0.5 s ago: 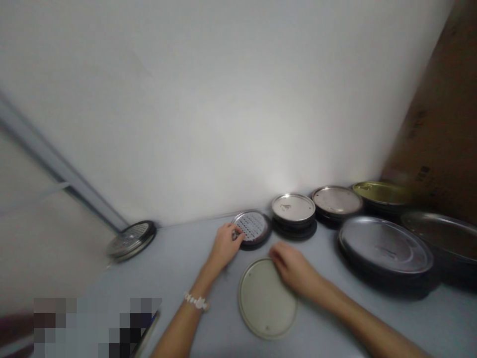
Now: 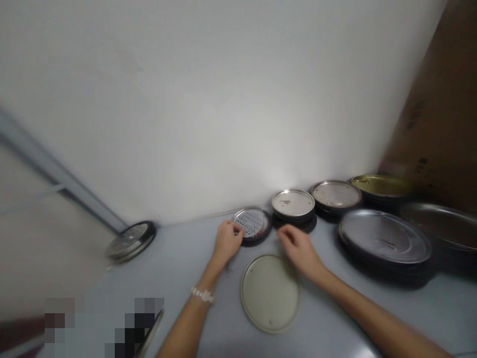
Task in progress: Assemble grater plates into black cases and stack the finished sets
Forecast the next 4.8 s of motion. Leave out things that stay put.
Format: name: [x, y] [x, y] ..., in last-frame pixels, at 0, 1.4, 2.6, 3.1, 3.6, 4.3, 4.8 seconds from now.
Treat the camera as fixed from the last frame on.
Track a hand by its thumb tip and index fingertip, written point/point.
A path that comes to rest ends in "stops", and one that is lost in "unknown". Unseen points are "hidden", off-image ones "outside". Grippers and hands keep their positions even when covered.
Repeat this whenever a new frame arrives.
translucent perforated plastic disc: [250, 223] [269, 303] [272, 292] stops
round steel grater plate: [250, 225] [250, 225] [250, 225] [250, 225] [246, 230] [228, 216] [253, 217]
left hand: [241, 230]/[242, 233] [250, 313]/[253, 315] [258, 302]/[262, 303] [230, 231]/[229, 226] [228, 231]/[229, 230] [210, 227]/[210, 219] [233, 227]/[232, 218]
right hand: [281, 234]/[278, 239] [283, 232]/[279, 236] [278, 243]/[275, 249] [278, 243]/[274, 246] [272, 253]/[265, 232] [268, 254]/[266, 238] [287, 218]/[275, 228]

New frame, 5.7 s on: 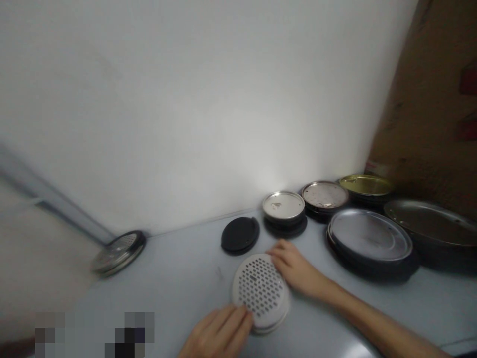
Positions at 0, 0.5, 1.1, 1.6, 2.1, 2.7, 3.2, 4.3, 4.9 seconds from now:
pale round metal lid: [262, 303] [262, 303] [262, 301] [246, 276] hidden hidden hidden hidden hidden
round steel grater plate: [259, 288] [262, 291] [260, 290] [245, 263] [224, 227] [234, 240] hidden [238, 247] hidden
round black case: [240, 235] [240, 235] [240, 235] [240, 235] [238, 235] [240, 246] [238, 253] [238, 253] [252, 260]
left hand: [239, 334]/[253, 319] [248, 328]/[251, 316] [239, 298]/[238, 270] [234, 241]/[238, 241] [214, 214]/[213, 217] [224, 229]/[220, 230] unknown
right hand: [273, 256]/[263, 258] [269, 261]/[264, 260] [269, 262]/[265, 260] [275, 248]/[270, 242] [251, 263]/[243, 242] [251, 268]/[249, 249] [253, 275]/[254, 255] [251, 268]/[249, 236] [261, 230]/[264, 231]

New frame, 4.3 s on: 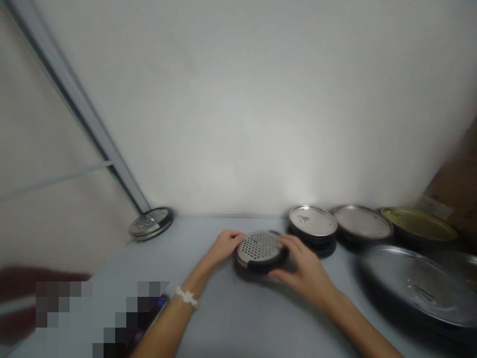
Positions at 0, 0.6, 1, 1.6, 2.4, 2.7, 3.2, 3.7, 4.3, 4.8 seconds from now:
round black case: [262, 255] [277, 265] [272, 275] [268, 265] [266, 256] stops
small metal wire clips: hidden hidden hidden hidden [239, 273] [266, 260] [270, 261] [272, 265] [282, 252] [274, 260]
left hand: [249, 237]/[250, 242] [263, 252]/[259, 270] [258, 253]/[251, 257] [259, 249]/[263, 243] [242, 274]/[238, 271] [265, 263]/[261, 261] [276, 266]/[265, 260] [238, 283]/[238, 282] [228, 284]/[233, 286] [239, 286]/[246, 287]
right hand: [274, 273]/[275, 241] [289, 238]/[289, 240] [281, 246]/[280, 238] [279, 301]/[270, 247] [280, 256]/[278, 241] [275, 267]/[269, 254] [271, 265]/[271, 265] [274, 258]/[274, 264] [281, 250]/[284, 256] [272, 259]/[281, 265]

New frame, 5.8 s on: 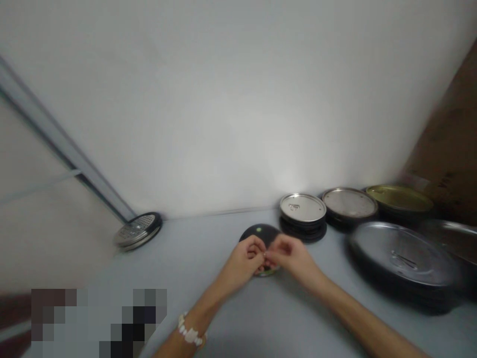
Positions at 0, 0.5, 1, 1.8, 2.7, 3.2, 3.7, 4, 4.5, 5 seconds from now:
small metal wire clips: [265, 256] [266, 249] [266, 249] [271, 248] [272, 251] [271, 251] [271, 250] [271, 250] [273, 247] [270, 247]
left hand: [266, 256]/[265, 253] [268, 250]/[268, 250] [267, 250]/[263, 246] [272, 254]/[274, 257] [272, 256]/[277, 260] [270, 257]/[277, 260] [271, 257]/[276, 259] [272, 257]/[276, 258] [272, 252]/[273, 253] [266, 253]/[271, 253]
right hand: [263, 253]/[274, 255] [265, 251]/[273, 253] [265, 250]/[264, 248] [274, 248]/[268, 251] [277, 253]/[268, 251] [278, 254]/[267, 252] [277, 254]/[268, 252] [278, 253]/[270, 252] [278, 252]/[271, 249] [275, 249]/[269, 248]

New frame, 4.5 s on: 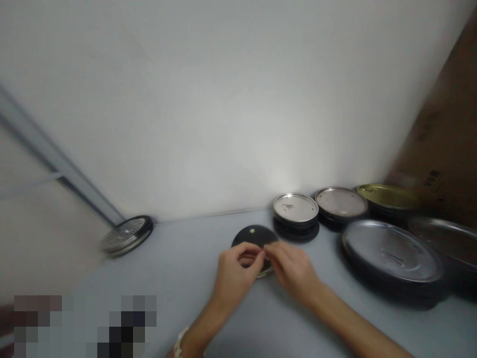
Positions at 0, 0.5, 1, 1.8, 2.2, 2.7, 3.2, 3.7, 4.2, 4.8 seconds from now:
left hand: [264, 254]/[265, 255] [258, 256]/[263, 256] [263, 258]/[269, 260] [262, 258]/[268, 261] [262, 257]/[268, 259] [260, 257]/[267, 260] [257, 259]/[262, 262] stops
right hand: [270, 254]/[263, 252] [267, 251]/[261, 251] [268, 249]/[264, 251] [269, 250]/[264, 252] [267, 249]/[263, 251] [267, 251]/[262, 251] [266, 260]/[269, 266] [273, 254]/[273, 260] stops

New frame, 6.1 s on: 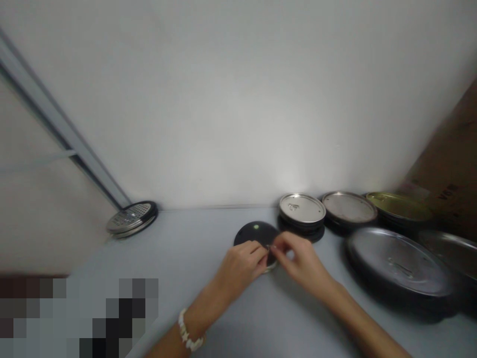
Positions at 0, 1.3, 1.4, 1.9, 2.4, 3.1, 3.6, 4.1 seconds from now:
small metal wire clips: [269, 248] [273, 246] [270, 242] [272, 243] [270, 243] [268, 245] [265, 246] [266, 257]
left hand: [264, 256]/[266, 259] [272, 252]/[273, 255] [272, 251]/[271, 256] [270, 251]/[270, 255] [269, 250]/[269, 255] [267, 249]/[269, 254] [266, 244]/[267, 243] [274, 259]/[271, 249]
right hand: [274, 247]/[274, 253] [275, 240]/[279, 245] [274, 242]/[277, 246] [276, 238]/[279, 242] [272, 240]/[278, 245] [271, 239]/[278, 245] [264, 251]/[265, 254] [261, 256]/[265, 237]

